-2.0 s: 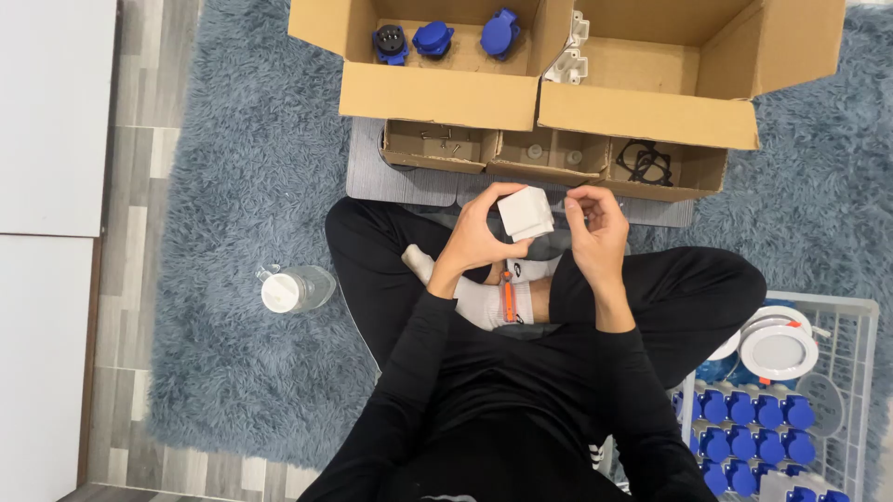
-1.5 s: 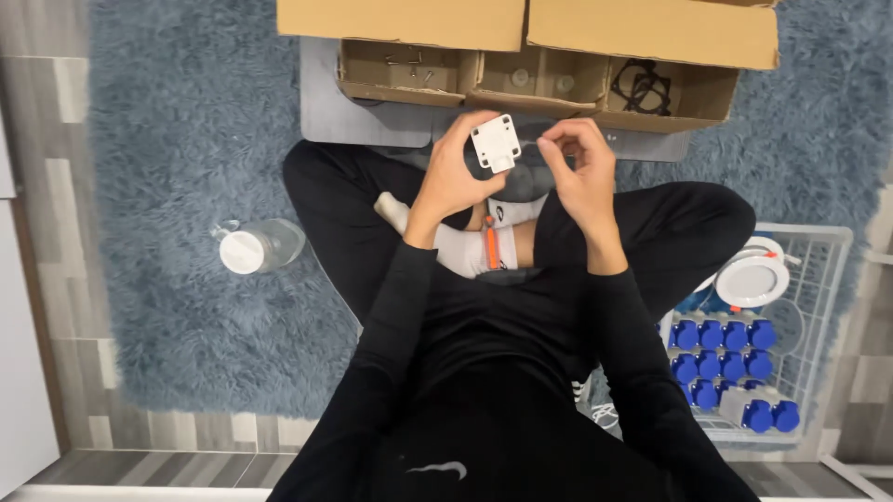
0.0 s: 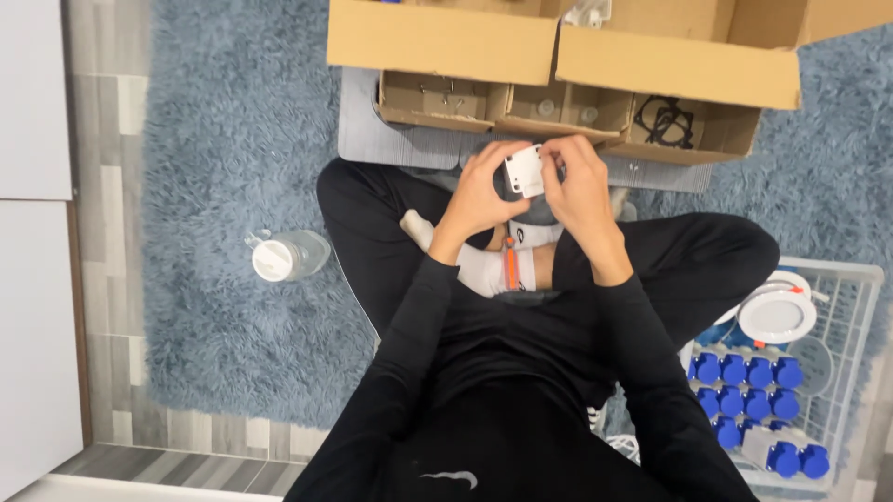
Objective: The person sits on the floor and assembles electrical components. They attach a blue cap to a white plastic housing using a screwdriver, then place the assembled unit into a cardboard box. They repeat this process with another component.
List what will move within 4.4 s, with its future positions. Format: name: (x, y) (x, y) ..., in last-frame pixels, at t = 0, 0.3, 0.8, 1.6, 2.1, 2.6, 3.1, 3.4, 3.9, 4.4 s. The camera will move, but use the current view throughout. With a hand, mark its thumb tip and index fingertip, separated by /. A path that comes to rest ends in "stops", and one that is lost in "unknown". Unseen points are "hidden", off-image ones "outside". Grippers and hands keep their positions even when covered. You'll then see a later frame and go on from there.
white plastic housing: (525, 172) (523, 174) (524, 176) (523, 170) (534, 173) (528, 196) (533, 194) (538, 190) stops
left hand: (528, 207)/(532, 145) (529, 209)/(531, 147) (531, 211)/(532, 150) (533, 208)/(535, 150) (538, 212)/(543, 152) (528, 205)/(528, 162) (534, 227)/(538, 174) (529, 219)/(529, 153) (537, 218)/(540, 164) (538, 216)/(539, 154)
right hand: (547, 157)/(541, 152) (544, 161)/(538, 158) (541, 167)/(536, 162) (521, 187)/(515, 188) (536, 186)/(529, 188) (561, 171)/(554, 165) (579, 179)/(553, 164) (544, 207)/(549, 168) (557, 209)/(561, 161) (561, 205)/(564, 162)

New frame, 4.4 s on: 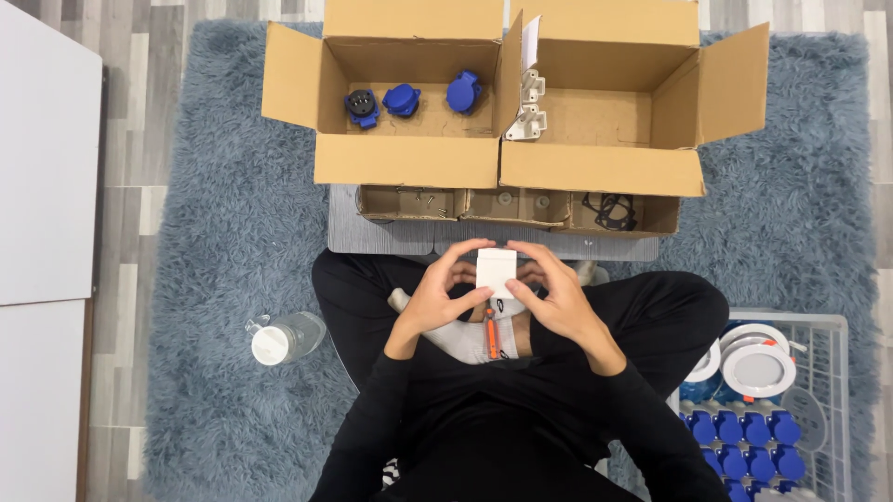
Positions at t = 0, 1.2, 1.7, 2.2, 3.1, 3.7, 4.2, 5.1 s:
white plastic housing: (495, 272) (493, 268) (489, 269) (491, 269) (488, 270) (493, 262) (560, 83) (562, 87)
left hand: (492, 293)/(488, 239) (482, 284)/(481, 243) (483, 282)/(485, 242) (489, 294)/(484, 246) (486, 294)/(481, 247) (492, 294)/(474, 234) (478, 278)/(478, 256) (479, 289)/(480, 280)
right hand: (511, 283)/(510, 245) (506, 290)/(508, 241) (498, 295)/(498, 244) (505, 288)/(503, 241) (501, 288)/(500, 240) (500, 287)/(499, 232) (562, 106)/(564, 56) (735, 413)/(786, 404)

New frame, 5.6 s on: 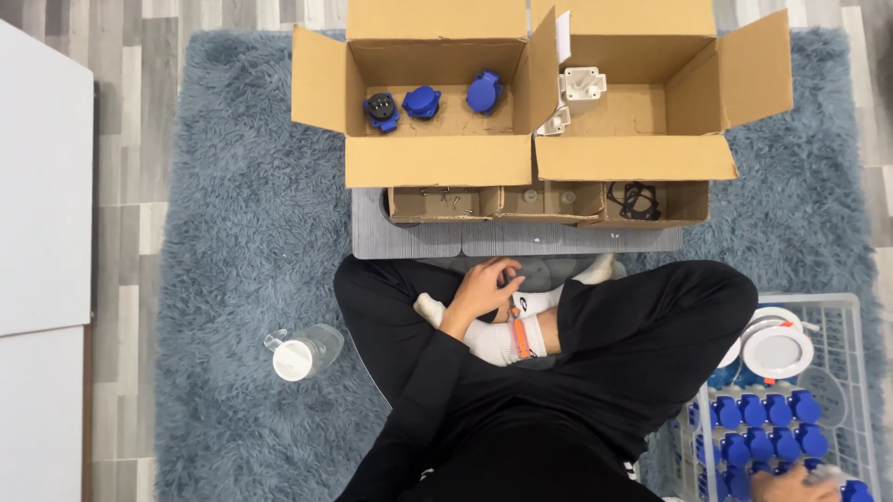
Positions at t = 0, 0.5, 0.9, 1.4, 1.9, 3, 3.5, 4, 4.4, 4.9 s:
white socket with blue cap: (823, 478) (799, 389) (771, 288) (533, 252) (528, 236) (534, 236) (535, 237) (524, 240) stops
orange-handled screwdriver: (519, 326) (519, 326) (519, 326) (519, 326) (519, 326) (519, 326) (519, 326) (554, 300) (633, 283) (629, 273)
left hand: (519, 283)/(519, 270) (519, 283)/(520, 267) (550, 298)/(551, 274) (545, 271)/(537, 237) (540, 254)/(532, 228) (532, 247)/(533, 237) (541, 254)/(532, 237) (541, 254)/(544, 234) stops

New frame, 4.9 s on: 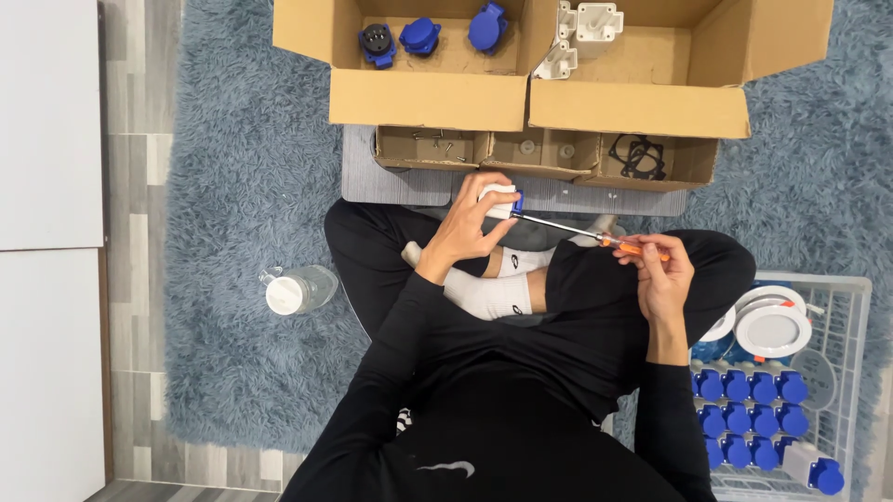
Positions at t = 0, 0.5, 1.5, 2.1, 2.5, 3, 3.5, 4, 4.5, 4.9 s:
right hand: (652, 244)/(646, 237) (654, 243)/(649, 235) (644, 233)/(626, 232) (642, 231)/(628, 225) (633, 238)/(633, 222) (629, 245)/(638, 223) (637, 240)/(635, 232) (638, 239)/(640, 215) (637, 243)/(643, 231) (644, 236)/(636, 230)

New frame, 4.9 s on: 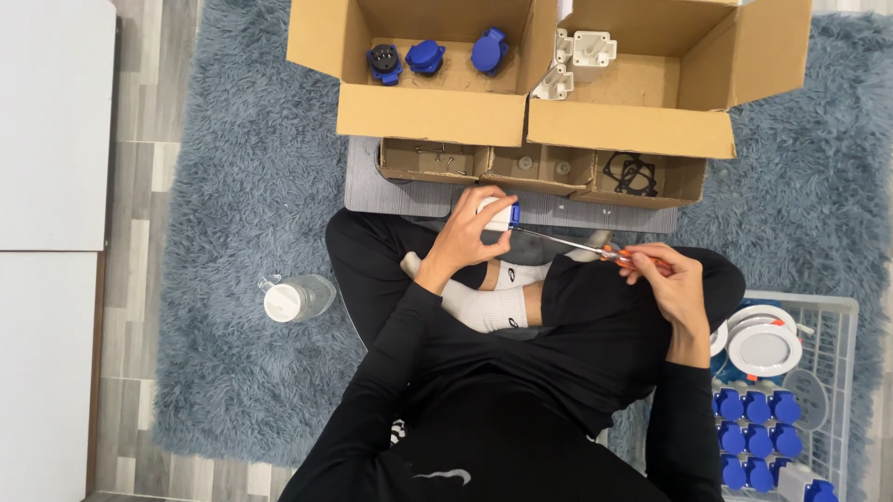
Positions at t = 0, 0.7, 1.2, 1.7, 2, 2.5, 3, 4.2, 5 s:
orange-handled screwdriver: (618, 257) (618, 248) (620, 255) (618, 255) (628, 254) (630, 252) (636, 249) (619, 246) (615, 250)
left hand: (510, 231)/(517, 199) (507, 232)/(518, 197) (508, 230)/(516, 199) (512, 228)/(516, 198) (515, 227)/(517, 198) (522, 226)/(528, 215) (465, 169)/(462, 153) (509, 237)/(517, 221) (514, 228)/(509, 225)
right hand: (636, 252)/(629, 247) (621, 260)/(627, 241) (630, 256)/(629, 246) (636, 251)/(628, 248) (634, 262)/(642, 249) (638, 258)/(646, 248) (647, 256)/(652, 243) (652, 247)/(643, 239) (647, 252)/(639, 243)

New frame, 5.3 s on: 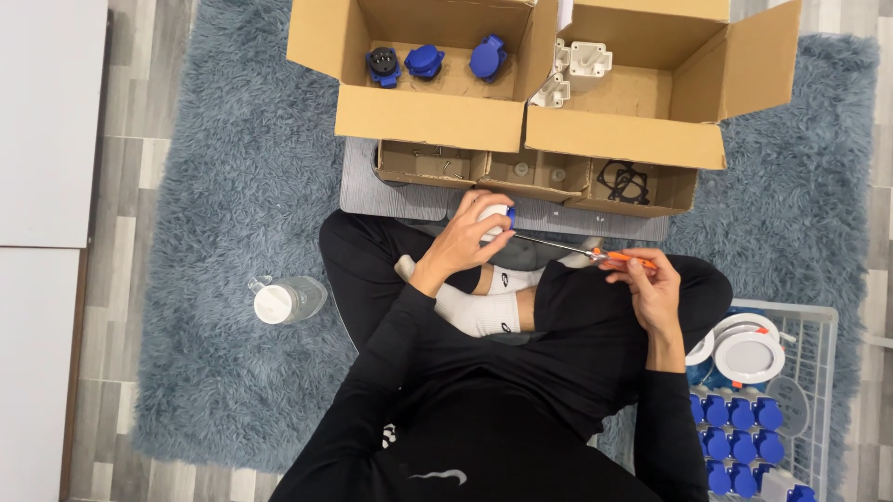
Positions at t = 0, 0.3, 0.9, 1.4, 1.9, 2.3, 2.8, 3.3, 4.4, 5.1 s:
right hand: (633, 258)/(626, 249) (624, 258)/(615, 252) (625, 254)/(615, 253) (629, 252)/(613, 253) (629, 252)/(613, 255) (613, 271)/(622, 255) (618, 267)/(624, 252) (625, 262)/(627, 250) (633, 257)/(626, 251) (629, 264)/(633, 247)

